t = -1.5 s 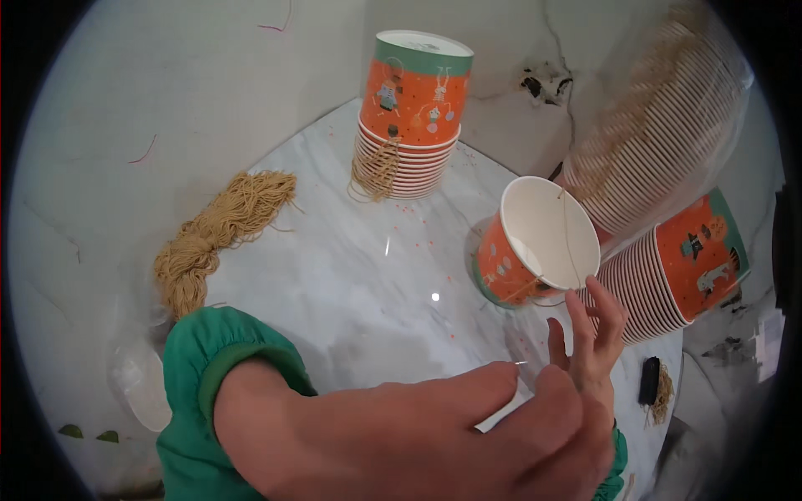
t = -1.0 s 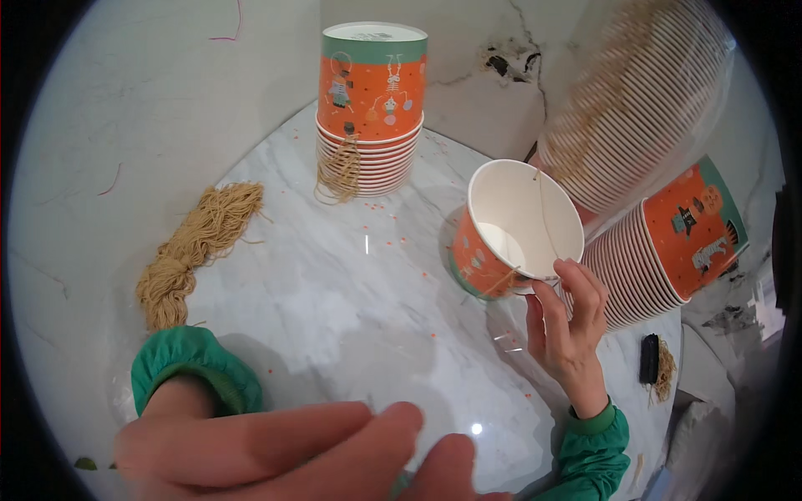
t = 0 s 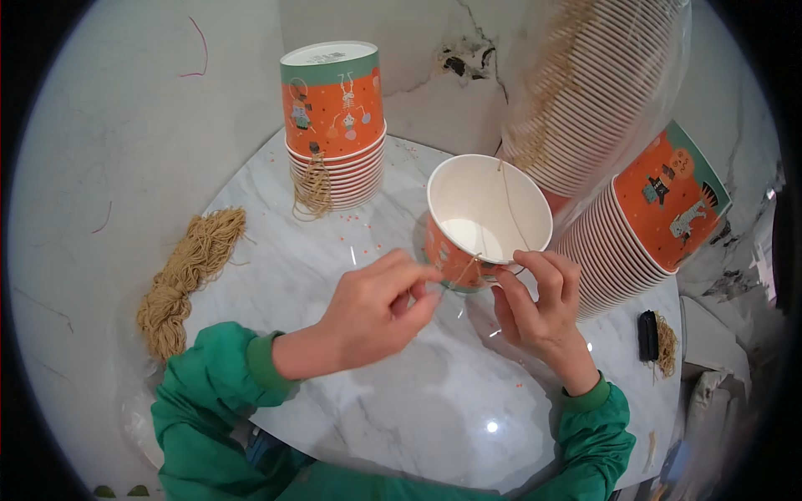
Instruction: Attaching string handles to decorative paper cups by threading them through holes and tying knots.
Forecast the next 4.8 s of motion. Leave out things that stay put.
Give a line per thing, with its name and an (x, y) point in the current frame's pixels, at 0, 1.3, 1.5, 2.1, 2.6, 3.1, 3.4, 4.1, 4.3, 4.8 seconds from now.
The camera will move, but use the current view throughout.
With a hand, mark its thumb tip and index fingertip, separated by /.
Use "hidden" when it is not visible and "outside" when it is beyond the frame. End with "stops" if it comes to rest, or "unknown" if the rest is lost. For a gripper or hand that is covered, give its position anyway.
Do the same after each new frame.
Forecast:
tan twine string handle: (519, 240) (521, 249) (518, 247) (503, 252) (502, 253) (498, 246) (495, 237) (465, 221) (461, 215) (451, 222)
left hand: (434, 306)/(436, 289) (460, 263)/(460, 270) (469, 261)/(467, 270) (471, 272)/(473, 274) (467, 268)/(473, 268) (464, 271)/(468, 269) (466, 281)/(469, 276) (431, 242)/(433, 245) (433, 250)/(430, 244) (421, 251)/(429, 233)
right hand: (509, 288)/(508, 273) (525, 280)/(517, 266) (520, 275)/(515, 263) (503, 292)/(507, 283) (492, 298)/(493, 287) (488, 284)/(489, 262) (477, 276)/(477, 261) (444, 259)/(443, 244) (443, 246)/(443, 232) (450, 250)/(446, 243)

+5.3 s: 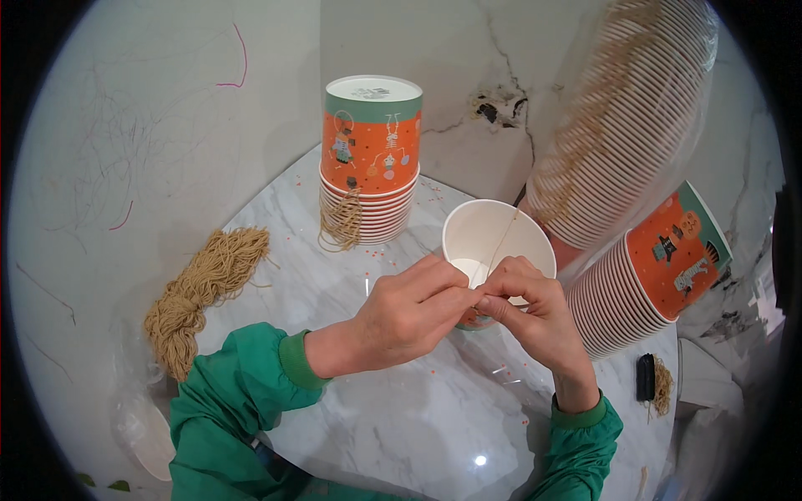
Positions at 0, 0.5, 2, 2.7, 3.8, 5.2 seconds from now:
tan twine string handle: (486, 271) (479, 289) (509, 299) (522, 313) (530, 315) (533, 311)
left hand: (456, 305)/(478, 291) (453, 304)/(452, 298) (469, 333)/(478, 333) (469, 326)/(491, 317) (471, 325)/(484, 317) (466, 333)/(473, 330)
right hand: (479, 306)/(478, 299) (483, 312)/(477, 282) (487, 336)/(491, 322) (503, 346)/(505, 332) stops

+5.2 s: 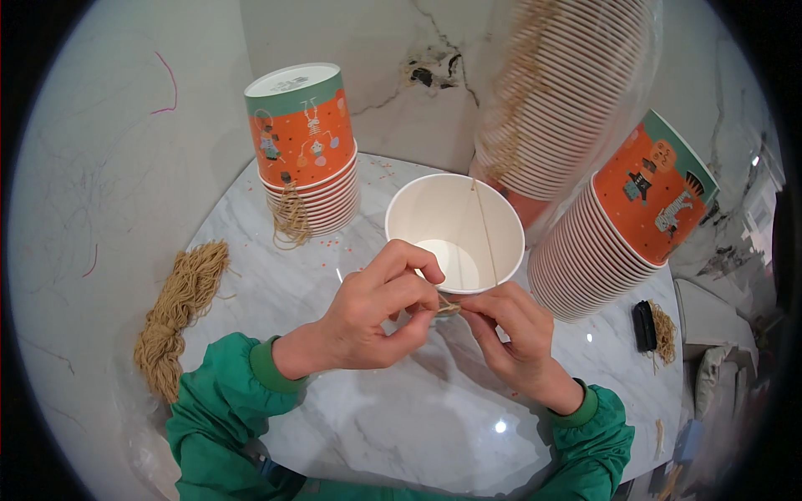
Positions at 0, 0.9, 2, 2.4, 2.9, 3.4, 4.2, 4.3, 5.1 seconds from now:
tan twine string handle: (494, 278) (485, 286) (494, 285) (497, 295) (512, 326) (486, 330) (491, 323) (501, 325) (493, 326)
left hand: (423, 313)/(427, 309) (415, 294)/(422, 288) (449, 333)/(460, 318) (442, 334)/(453, 328) (424, 317)/(443, 309) (423, 301)/(430, 294) (426, 307)/(427, 315) stops
right hand: (469, 316)/(470, 304) (463, 326)/(467, 317) (477, 329)/(489, 297) (484, 333)/(484, 314) (524, 332)/(541, 313) (504, 345)/(496, 327) (474, 344)/(467, 323) (468, 347)/(463, 322) (451, 345)/(438, 332)

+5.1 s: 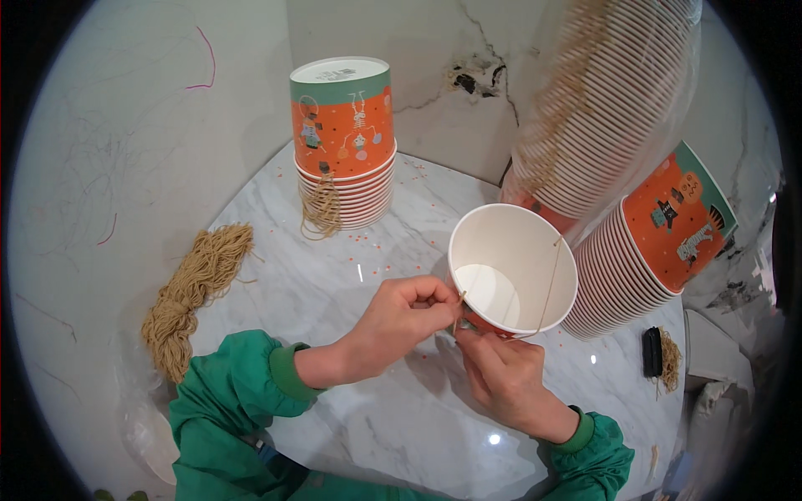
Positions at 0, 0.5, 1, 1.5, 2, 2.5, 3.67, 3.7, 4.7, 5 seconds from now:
orange Halloween paper cup: (510, 273) (510, 273) (510, 266) (471, 254) (478, 248) (480, 250) (459, 223) (459, 224) (479, 186) (480, 174)
tan twine string handle: (516, 336) (517, 332) (520, 328) (482, 312) hidden hidden (492, 233) (493, 234) hidden hidden
left hand: (456, 310)/(455, 318) (446, 294)/(447, 289) (449, 319)/(482, 294) (403, 274)/(410, 259) (432, 306)/(455, 288) (440, 290)/(454, 278) (390, 216)/(387, 210) (389, 217)/(387, 210) (434, 202)/(433, 201) (428, 186)/(433, 185)
right hand: (472, 351)/(463, 337) (467, 349)/(461, 327) (477, 340)/(476, 325) (504, 327)/(513, 321) (466, 454)/(447, 435) outside (513, 251)/(512, 244) (514, 250)/(514, 241) (502, 265)/(533, 224) (513, 255)/(549, 211)

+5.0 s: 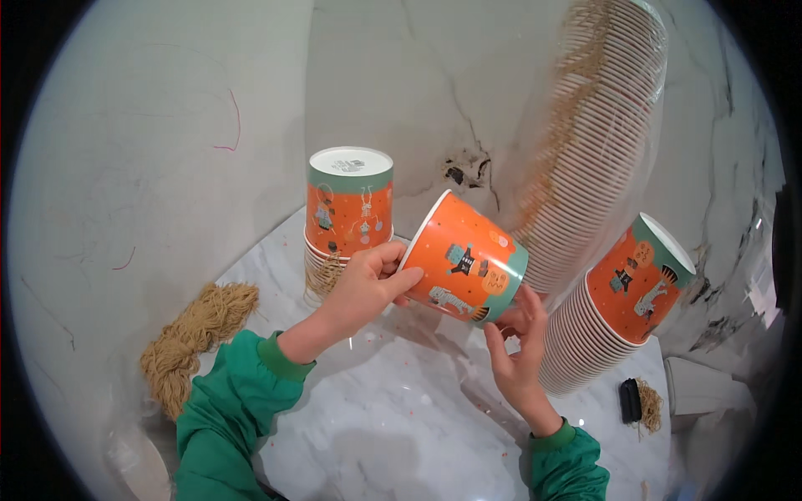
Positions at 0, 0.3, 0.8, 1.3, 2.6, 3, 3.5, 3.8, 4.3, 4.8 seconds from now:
orange Halloween paper cup: (462, 259) (461, 255) (452, 272) (445, 263) (456, 263) (445, 259) (468, 248) (449, 264) (459, 254) (456, 234)
tan twine string handle: hidden hidden hidden hidden (440, 240) (410, 254) hidden hidden hidden hidden
left hand: (420, 269)/(424, 268) (413, 285)/(417, 283) (412, 302)/(415, 294) (406, 282)/(410, 272) (413, 287)/(417, 283) (405, 261)/(411, 269) (389, 246)/(402, 270) (379, 223)/(404, 243) (379, 246)/(388, 242) (381, 250)/(388, 243)
right hand: (489, 325)/(520, 287) (515, 281)/(512, 276) (493, 303)/(502, 296) (479, 316)/(492, 308) (490, 305)/(501, 297) (492, 312)/(501, 304) (525, 294)/(525, 282) (530, 301)/(532, 295) (554, 291)/(548, 281) (553, 271)/(539, 256)

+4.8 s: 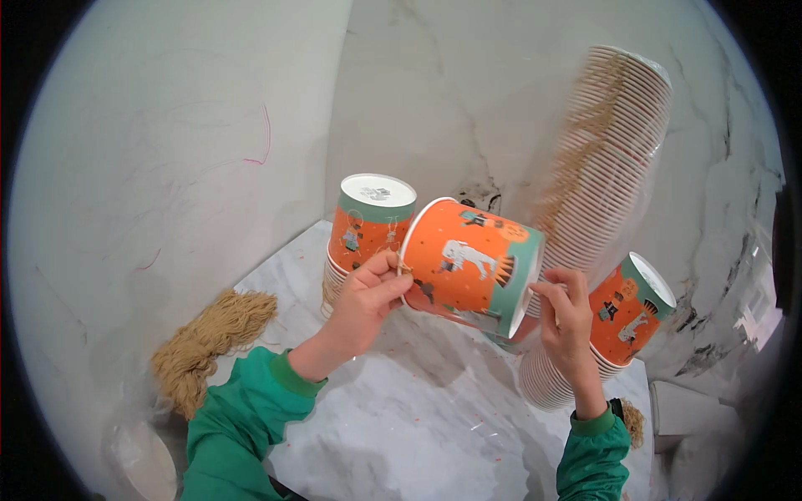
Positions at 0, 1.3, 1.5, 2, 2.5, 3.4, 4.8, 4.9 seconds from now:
orange Halloween paper cup: (470, 266) (461, 290) (457, 300) (452, 316) (448, 341) (450, 305) (471, 314) (472, 316)
tan twine string handle: hidden (413, 268) (401, 309) (415, 320) (446, 261) hidden (480, 283) (480, 285)
left hand: (406, 276)/(412, 270) (431, 300)/(436, 285) (415, 275)/(425, 268) (434, 339)/(438, 319) (434, 256)/(434, 259) (382, 303)/(402, 298) (441, 272)/(424, 269) (443, 274)/(425, 270)
right hand: (549, 300)/(539, 288) (497, 321)/(504, 309) (511, 323)/(510, 319) (520, 328)/(510, 322) (528, 333)/(520, 328) (510, 321)/(493, 308) (456, 387)/(462, 347) (448, 386)/(453, 354)

